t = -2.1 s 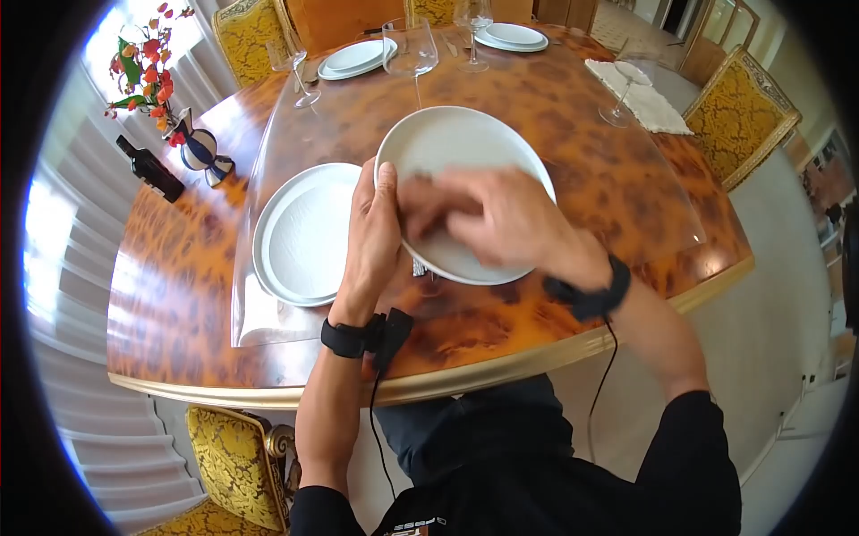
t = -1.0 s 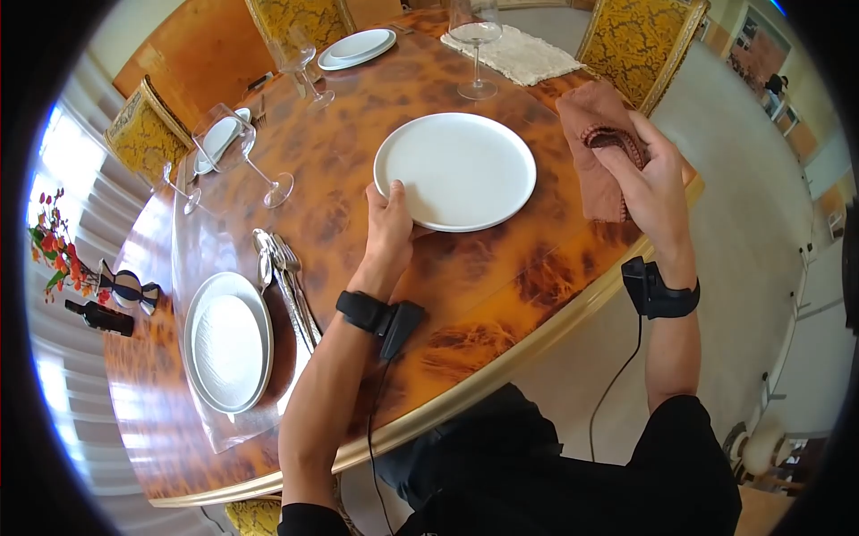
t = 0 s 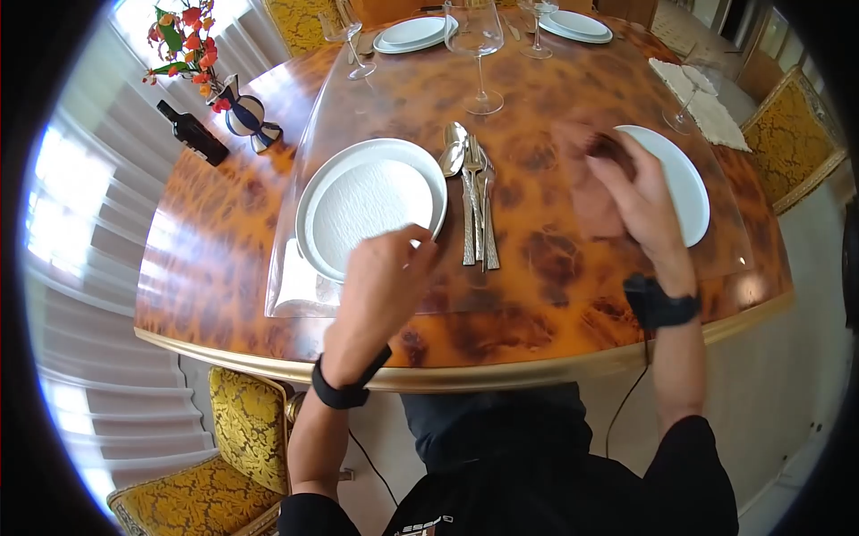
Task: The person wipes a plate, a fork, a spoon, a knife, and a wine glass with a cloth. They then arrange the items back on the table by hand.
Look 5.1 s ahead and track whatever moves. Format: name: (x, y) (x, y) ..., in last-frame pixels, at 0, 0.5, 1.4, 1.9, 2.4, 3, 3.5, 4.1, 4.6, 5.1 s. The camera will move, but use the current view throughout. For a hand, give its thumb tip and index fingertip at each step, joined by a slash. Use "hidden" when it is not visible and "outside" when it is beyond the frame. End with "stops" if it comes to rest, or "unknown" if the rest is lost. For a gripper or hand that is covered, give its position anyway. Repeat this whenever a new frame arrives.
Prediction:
small white plate: (372, 216) (373, 218) (453, 179) (503, 154) (661, 186) stops
brown cloth: (593, 174) (550, 174) (421, 211) (609, 243) (755, 265) (641, 172) (583, 184) (582, 187) (576, 180) (561, 84)
silver fork: (476, 198) (476, 198) (476, 198) (476, 198) (476, 198) (476, 198) (476, 198) (478, 200) (504, 190) (521, 172)
left hand: (427, 245)/(428, 242) (320, 224)/(306, 215) (351, 164)/(382, 155) (427, 145)/(431, 134) (635, 170)/(620, 157) (547, 169)/(541, 150) (442, 174)/(437, 165) (478, 174)/(456, 166) (510, 174)/(495, 186) (528, 159)/(516, 163)
right hand: (592, 157)/(587, 138) (545, 164)/(539, 151) (453, 223)/(432, 181) (632, 260)/(623, 224) (753, 259)/(759, 239) (640, 162)/(638, 140) (579, 181)/(575, 164) (580, 183)/(577, 166) (572, 178)/(574, 152) (566, 100)/(569, 72)

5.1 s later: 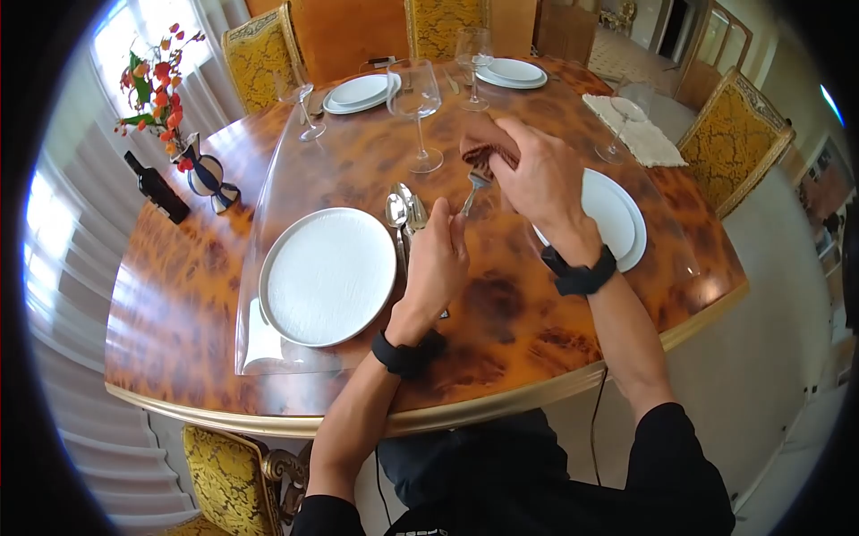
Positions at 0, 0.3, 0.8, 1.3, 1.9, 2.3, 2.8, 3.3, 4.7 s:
brown cloth: (487, 145) (524, 138) (491, 166) (586, 158) (589, 175) (582, 176) (578, 177) (557, 186) (520, 201)
silver fork: (458, 228) (448, 217) (463, 244) (485, 242) (510, 228) (520, 238) stops
silver spoon: (401, 245) (401, 245) (401, 245) (401, 245) (401, 245) (401, 245) (401, 245) (408, 246) (502, 193)
left hand: (462, 215)/(452, 220) (443, 210)/(449, 229) (460, 227)/(461, 247) (496, 237)/(505, 254) (517, 232)/(501, 222) (521, 240)/(513, 231) (464, 241)/(447, 231) (426, 262)/(419, 251) (493, 216)/(500, 224)
right hand: (492, 158)/(494, 132) (523, 133)/(520, 115) (500, 169)/(499, 142) (581, 154)/(596, 132) (586, 173)/(596, 150) (580, 175)/(590, 150) (575, 179)/(587, 153) (555, 186)/(564, 160) (518, 213)/(529, 174)

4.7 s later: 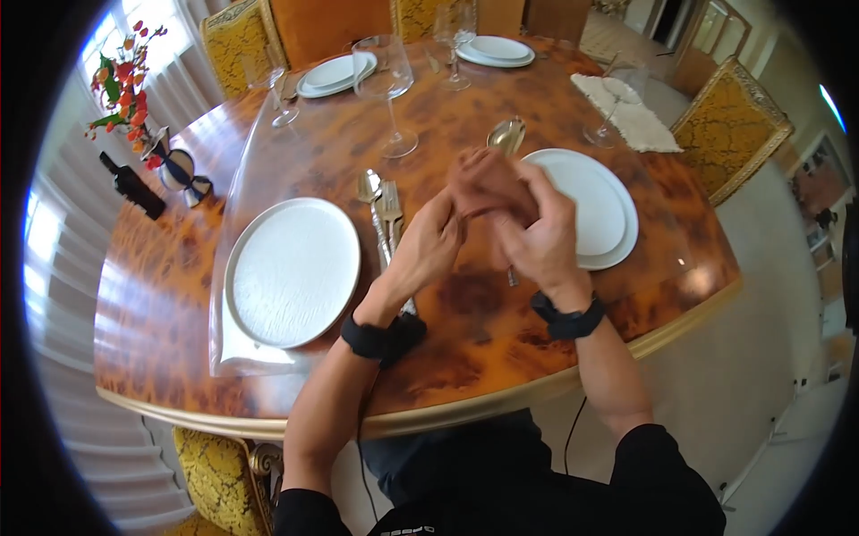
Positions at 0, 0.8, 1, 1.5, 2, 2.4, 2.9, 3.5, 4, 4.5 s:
brown cloth: (493, 192) (494, 169) (472, 186) (500, 166) (447, 190) (495, 185) (486, 161) (476, 200) (481, 190) (505, 159)
silver spoon: (476, 181) (473, 202) (472, 200) (443, 176) (461, 194) (453, 185) (463, 200) (457, 189) (469, 192) (456, 188)
left hand: (464, 207)/(473, 216) (456, 216)/(454, 237) (455, 214)/(455, 231) (421, 195)/(444, 207) (443, 207)/(448, 221) (433, 200)/(424, 245) (447, 208)/(436, 256) (440, 203)/(439, 256) (450, 210)/(445, 257) (437, 203)/(435, 252)
right hand: (491, 206)/(503, 161) (507, 181)/(495, 151) (495, 178)/(484, 152) (492, 166)/(496, 131) (471, 185)/(457, 150) (491, 185)/(496, 145) (495, 169)/(495, 133) (489, 199)/(483, 160) (493, 195)/(487, 160) (503, 170)/(499, 144)

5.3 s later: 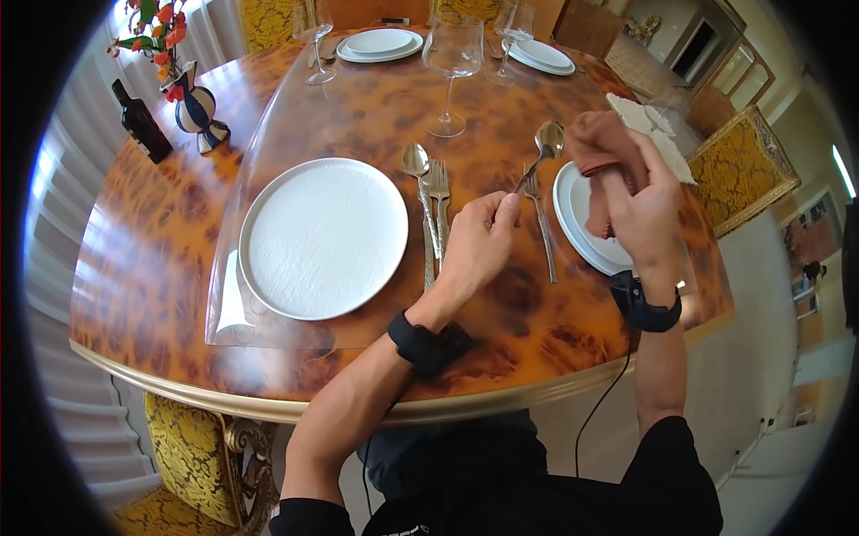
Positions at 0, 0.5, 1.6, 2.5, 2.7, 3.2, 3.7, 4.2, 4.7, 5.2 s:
brown cloth: (604, 161) (562, 199) (543, 217) (543, 236) (542, 232) (546, 238) (535, 228) (536, 229) (529, 222) (492, 204)
silver spoon: (521, 182) (529, 168) (590, 215) (580, 211) (583, 211) (608, 205) (598, 186) (683, 195) (689, 228) (698, 217)
left hand: (513, 194)/(508, 226) (515, 181)/(512, 229) (514, 175)/(553, 200) (567, 244)/(561, 227) (567, 233)/(559, 218) (573, 241)/(565, 220) (556, 214)/(553, 224) (554, 219)/(550, 229) (543, 213)/(529, 196) (488, 175)/(492, 179)
right hand: (608, 166)/(613, 132) (560, 167)/(562, 134) (579, 183)/(553, 180) (564, 186)/(541, 193) (571, 186)/(545, 187) (619, 177)/(591, 181) (596, 182)/(564, 196) (688, 199)/(672, 227) (682, 225)/(682, 234) (690, 214)/(687, 221)

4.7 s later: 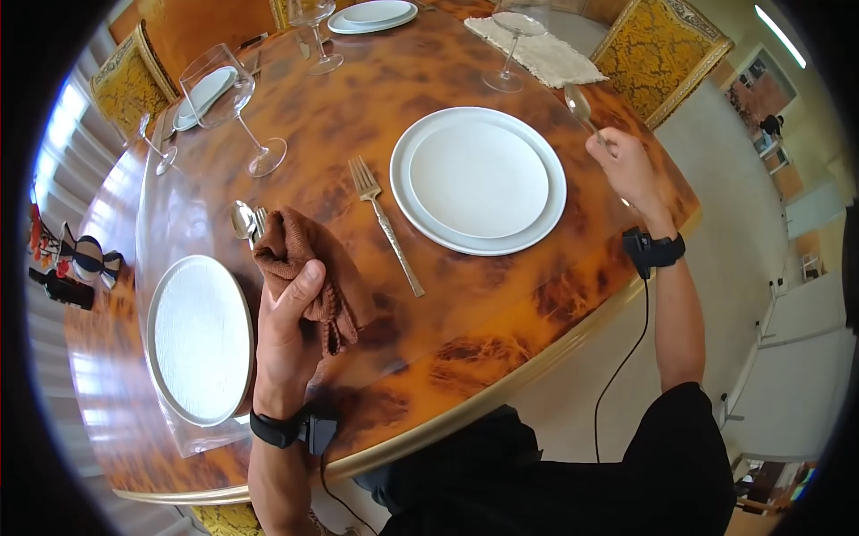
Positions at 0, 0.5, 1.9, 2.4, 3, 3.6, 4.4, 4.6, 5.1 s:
brown cloth: (313, 275) (276, 267) (328, 260) (354, 238) (365, 245) (358, 249) (361, 248) (357, 243) (359, 241)
silver spoon: (601, 142) (606, 127) (562, 152) stops
silver table knife: (269, 310) (269, 310) (269, 310) hidden hidden (270, 299) (272, 302) (277, 282) (271, 278)
left hand: (310, 265)/(315, 232) (247, 247)/(272, 233) (268, 283)/(362, 242) (287, 293)/(274, 273) (280, 269)/(244, 240) (275, 271)/(258, 259) (279, 273)/(255, 247) (269, 274)/(250, 255) (274, 282)/(254, 262)
right hand: (591, 141)/(596, 152) (594, 127)/(593, 136) (348, 329)/(324, 193) (324, 243)/(334, 169) (337, 249)/(343, 180) (329, 257)/(335, 185) (339, 267)/(348, 177) (339, 266)/(349, 175) (346, 269)/(355, 179)

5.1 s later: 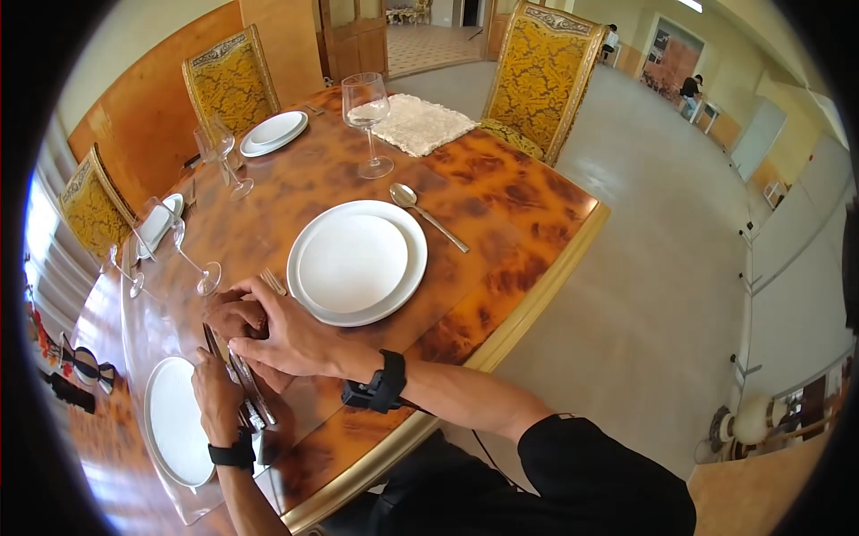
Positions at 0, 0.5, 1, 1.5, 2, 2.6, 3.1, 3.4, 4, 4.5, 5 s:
brown cloth: (243, 328) (229, 349) (205, 273) (212, 330) (192, 367) (218, 389) (209, 367) (253, 406) (243, 394) stops
silver table knife: (225, 370) (203, 351) (222, 339) (184, 346) (203, 340) (180, 354) (210, 318) (211, 322) (446, 201) (441, 211) (440, 213)
left hand: (227, 372)/(210, 359) (203, 368)/(196, 347) (226, 350)/(226, 341) (199, 357)/(210, 361) (219, 361)/(232, 364) (189, 363)/(199, 356) (174, 364)/(188, 325) (200, 362)/(226, 335) stops
right hand: (236, 345)/(235, 292) (219, 356)/(215, 315) (216, 281)/(193, 252) (200, 300)/(194, 306) (199, 351)/(172, 331) (198, 390)/(187, 341) (206, 356)/(220, 351) (206, 344)/(210, 330) (447, 202)/(456, 207) stops

